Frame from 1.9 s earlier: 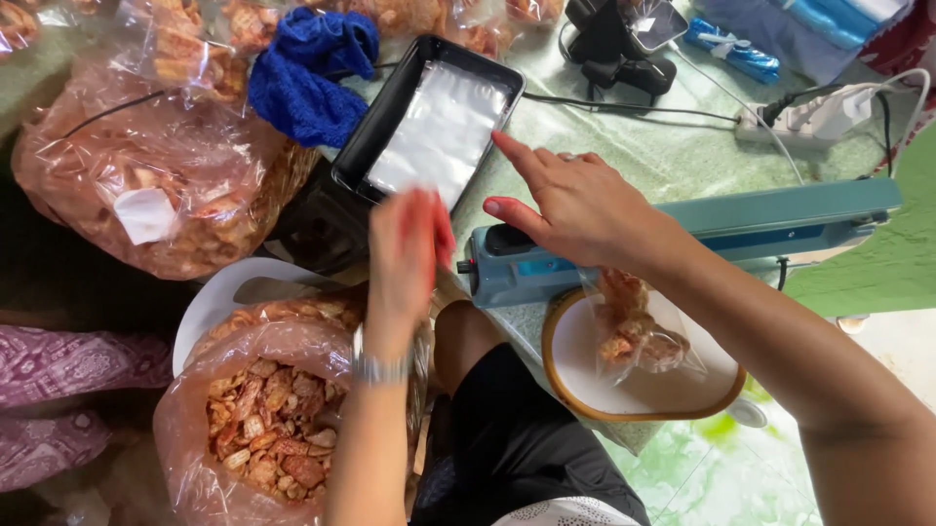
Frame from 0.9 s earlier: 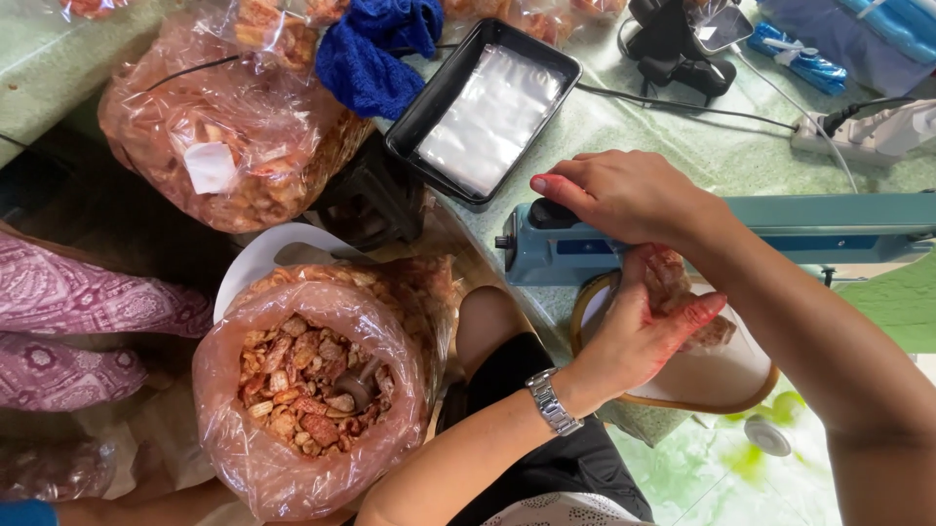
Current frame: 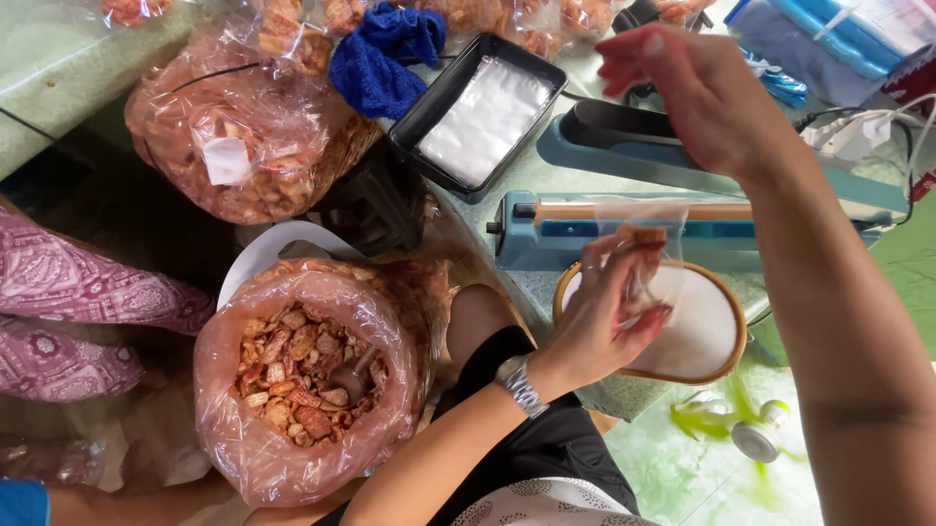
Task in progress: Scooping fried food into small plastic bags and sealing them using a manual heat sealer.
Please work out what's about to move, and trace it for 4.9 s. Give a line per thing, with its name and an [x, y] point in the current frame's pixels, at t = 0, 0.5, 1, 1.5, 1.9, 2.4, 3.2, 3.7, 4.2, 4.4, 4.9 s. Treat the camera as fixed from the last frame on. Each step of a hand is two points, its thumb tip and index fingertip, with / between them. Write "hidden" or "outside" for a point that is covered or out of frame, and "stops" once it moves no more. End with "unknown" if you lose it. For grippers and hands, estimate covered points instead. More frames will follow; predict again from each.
small clear bag of fried food: [638, 263] [509, 305] [369, 348] [357, 393] hidden hidden hidden hidden hidden hidden hidden
large open pink bag of fried food: [310, 377] [310, 377] [310, 377] [310, 377] [310, 377] [310, 377] [345, 345] [336, 350] [323, 275] [314, 275] [323, 296]
metal scoop: [352, 377] [352, 377] [352, 377] [352, 377] [352, 377] [352, 377] [345, 345] [365, 319] [326, 227] [321, 220] [333, 242]
left hand: [666, 316]/[661, 241] [546, 367]/[475, 294] [432, 362]/[350, 327] [354, 380]/[359, 364] [383, 166]/[340, 118] [205, 440]/[199, 442] [273, 484]/[302, 445] [291, 418]/[297, 421] [266, 339]/[272, 342] [222, 332]/[242, 335] [258, 379]/[276, 374]
right hand: [651, 38]/[604, 55] [540, 338]/[538, 271] [421, 369]/[406, 304] [416, 373]/[416, 338] [419, 384]/[417, 347] [401, 356]/[396, 328] [390, 333]/[387, 325] [405, 326]/[405, 317] [375, 232]/[375, 220] [366, 233]/[371, 221] [386, 262]/[388, 248]

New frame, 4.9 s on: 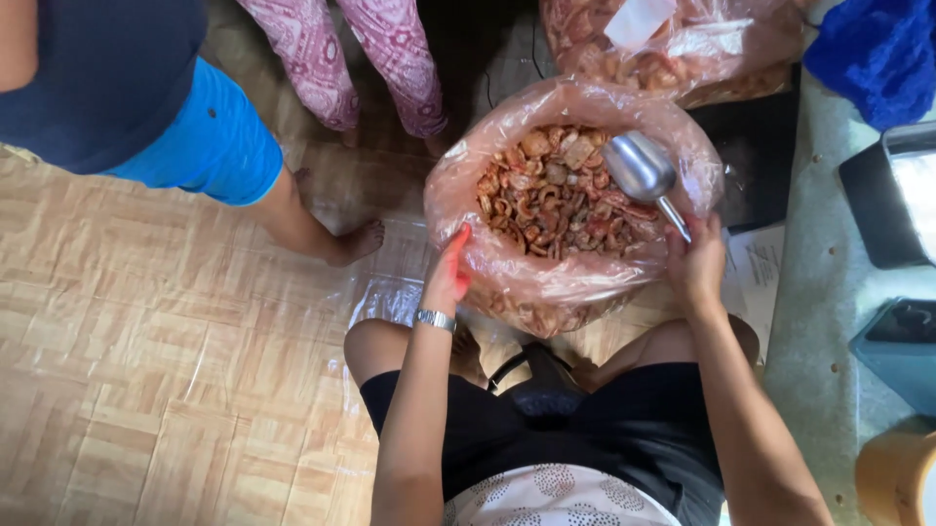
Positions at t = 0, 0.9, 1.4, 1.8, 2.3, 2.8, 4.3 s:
large open pink bag of fried food: [570, 202] [560, 215] [560, 233] [545, 223] stops
metal scoop: [643, 171] [664, 216] [607, 279] [596, 264] stops
blue cloth: [877, 56] [877, 56] [877, 56] [877, 56] [877, 56] [928, 69] [742, 214]
left hand: [467, 220]/[469, 224] [497, 270]/[494, 272] [493, 313]/[437, 302] [570, 274]/[531, 227] [867, 98]/[849, 46] [871, 47]/[879, 27] [750, 183]/[726, 142]
right hand: [665, 231]/[679, 222] [649, 280]/[648, 275] [643, 320]/[648, 299] [600, 310]/[610, 285] [630, 318]/[671, 278] [721, 287]/[739, 260] [729, 248]/[744, 211]

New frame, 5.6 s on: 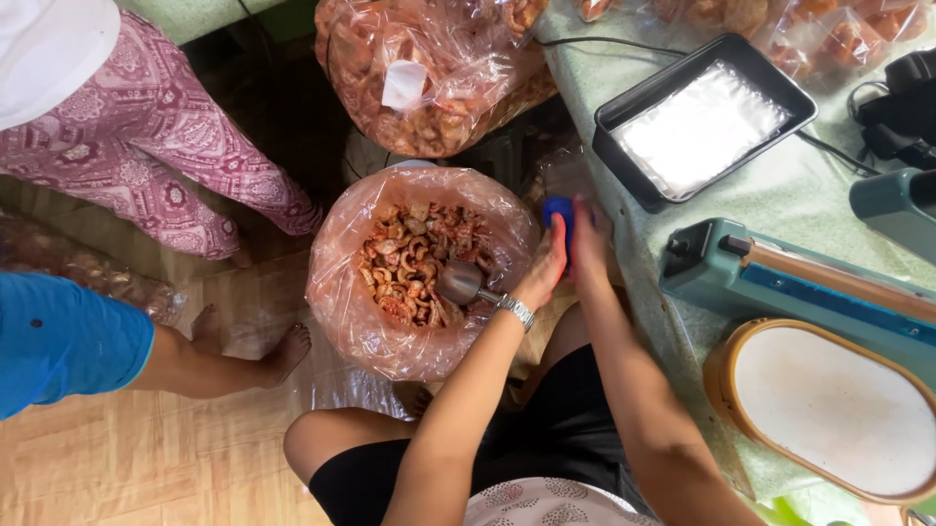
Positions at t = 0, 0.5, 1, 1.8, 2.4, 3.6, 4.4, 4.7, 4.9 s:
metal scoop: [465, 283] [465, 283] [465, 283] [465, 283] [465, 283] [465, 283] [473, 265] stops
blue cloth: [557, 226] [545, 238] [548, 216] [554, 246] [576, 43] outside stops
small clear plastic bag: hidden hidden hidden hidden hidden [716, 107] [432, 248] [343, 346] [339, 363]
left hand: [559, 212]/[564, 220] [542, 210]/[548, 204] [548, 194]/[561, 206] [528, 192]/[531, 203] outside [677, 134]/[688, 127] [407, 265]/[397, 267] [341, 363]/[335, 359] [333, 393]/[330, 381]
right hand: [577, 196]/[575, 201] [527, 244]/[549, 217] [561, 219]/[555, 200] [568, 201]/[544, 211] [545, 262]/[544, 243] [532, 270]/[527, 258] [497, 292]/[490, 281] [509, 273]/[512, 258] [511, 278]/[515, 270]

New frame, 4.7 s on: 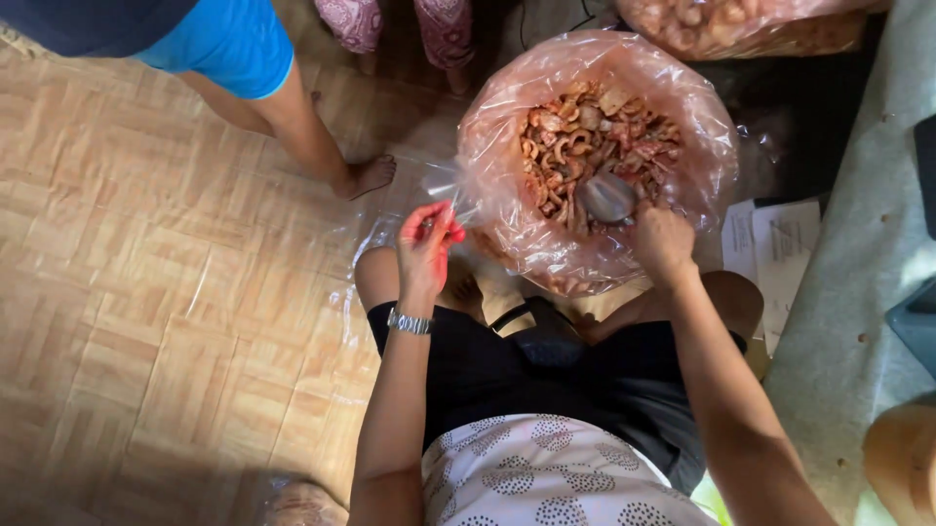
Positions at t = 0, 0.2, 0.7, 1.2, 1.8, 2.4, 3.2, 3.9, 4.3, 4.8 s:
metal scoop: [610, 199] [603, 205] [609, 194] [604, 190] [608, 191] [582, 202] [582, 198] [578, 211] [572, 195] [582, 179]
small clear plastic bag: [461, 197] [446, 211] [451, 226] [479, 210] [503, 198] [490, 205] [484, 197] [490, 196] [496, 190] [506, 174]
left hand: [450, 212]/[445, 205] [426, 235]/[428, 222] [441, 236]/[439, 231] [481, 228]/[483, 223] [506, 216]/[511, 202] [494, 225]/[493, 216] [468, 215]/[468, 206] [473, 214]/[473, 205] [479, 209]/[477, 193] [493, 163]/[494, 151]
right hand: [632, 231]/[645, 219] [624, 238]/[632, 232] [638, 227]/[647, 199] [626, 220]/[623, 194] [637, 202]/[636, 206] [606, 208]/[606, 211] [610, 217]/[607, 217] [596, 222]/[593, 226] [587, 214]/[583, 204] [616, 220]/[616, 197]

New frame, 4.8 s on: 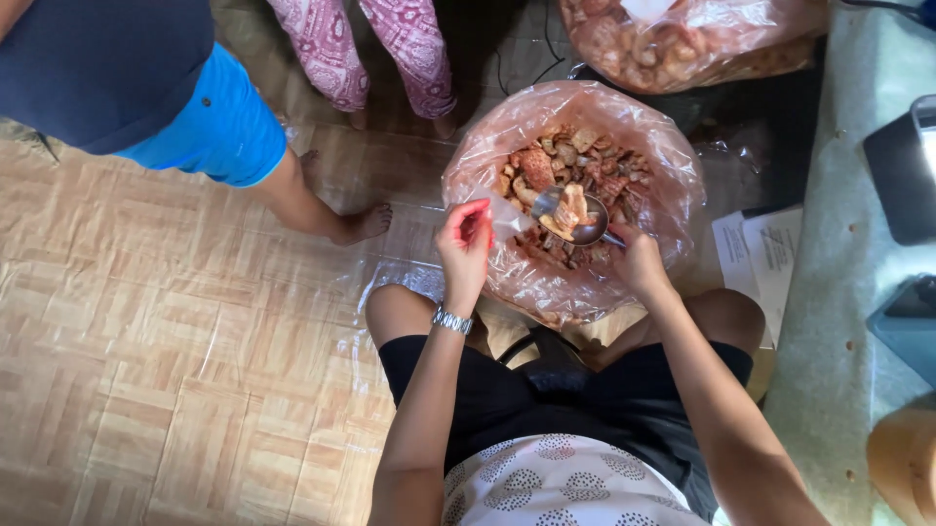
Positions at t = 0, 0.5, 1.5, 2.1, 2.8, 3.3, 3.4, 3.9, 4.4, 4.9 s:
metal scoop: [573, 216] [623, 202] [627, 179] [643, 183] [579, 239] stops
small clear plastic bag: [500, 219] [568, 194] [588, 170] [571, 182] [551, 204] [536, 187] [525, 192] [528, 187] [551, 172] [581, 188]
reddish piece of fried food: hidden hidden hidden hidden hidden hidden hidden hidden [624, 148] [637, 182]
left hand: [488, 210]/[487, 200] [557, 189]/[562, 181] [581, 176]/[585, 147] [558, 182]/[558, 162] [551, 177]/[546, 153] [559, 251]/[549, 185] [550, 240]/[537, 188] [547, 237]/[533, 183] [546, 208]/[516, 147] [541, 207]/[537, 146]
right hand: [611, 252]/[607, 230] [690, 235]/[680, 211] [680, 193]/[666, 184] [703, 209]/[701, 184] [579, 216]/[587, 177] [564, 169]/[557, 164] [578, 132]/[570, 109] [629, 190]/[630, 198] [641, 158]/[640, 146] [670, 190]/[665, 176]

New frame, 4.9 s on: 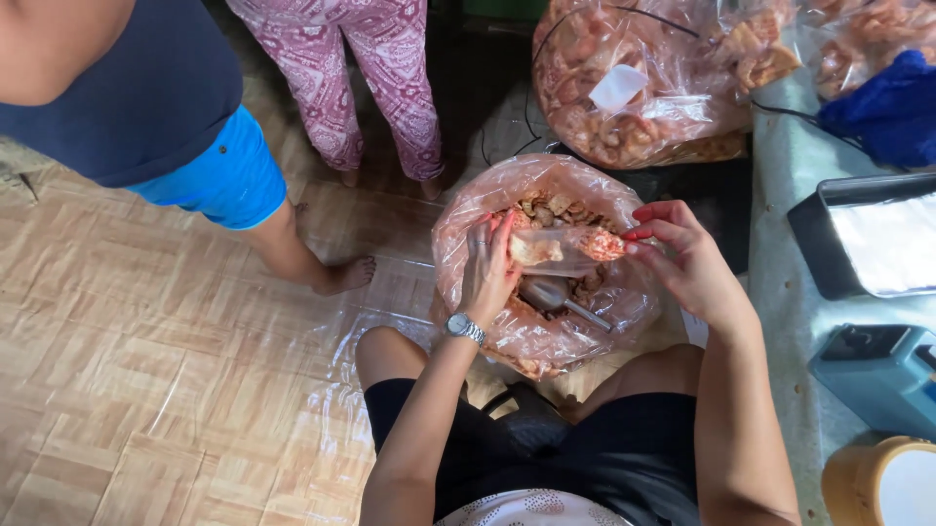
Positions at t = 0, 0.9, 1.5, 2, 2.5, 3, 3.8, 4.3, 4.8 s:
teal heat sealer: [880, 374] [880, 374] [880, 374] [880, 374] [880, 374] [880, 374] [880, 374] [880, 374] outside
small clear plastic bag: [553, 248] [579, 259] outside outside outside outside outside outside outside
reddish piece of fried food: [601, 245] [588, 261] hidden hidden hidden hidden hidden hidden hidden
left hand: [516, 264]/[511, 210] [546, 255]/[551, 213] [782, 376]/[808, 328] outside outside outside outside outside outside
right hand: [631, 253]/[626, 241] [583, 272]/[581, 263] [807, 373]/outside outside outside outside outside outside outside

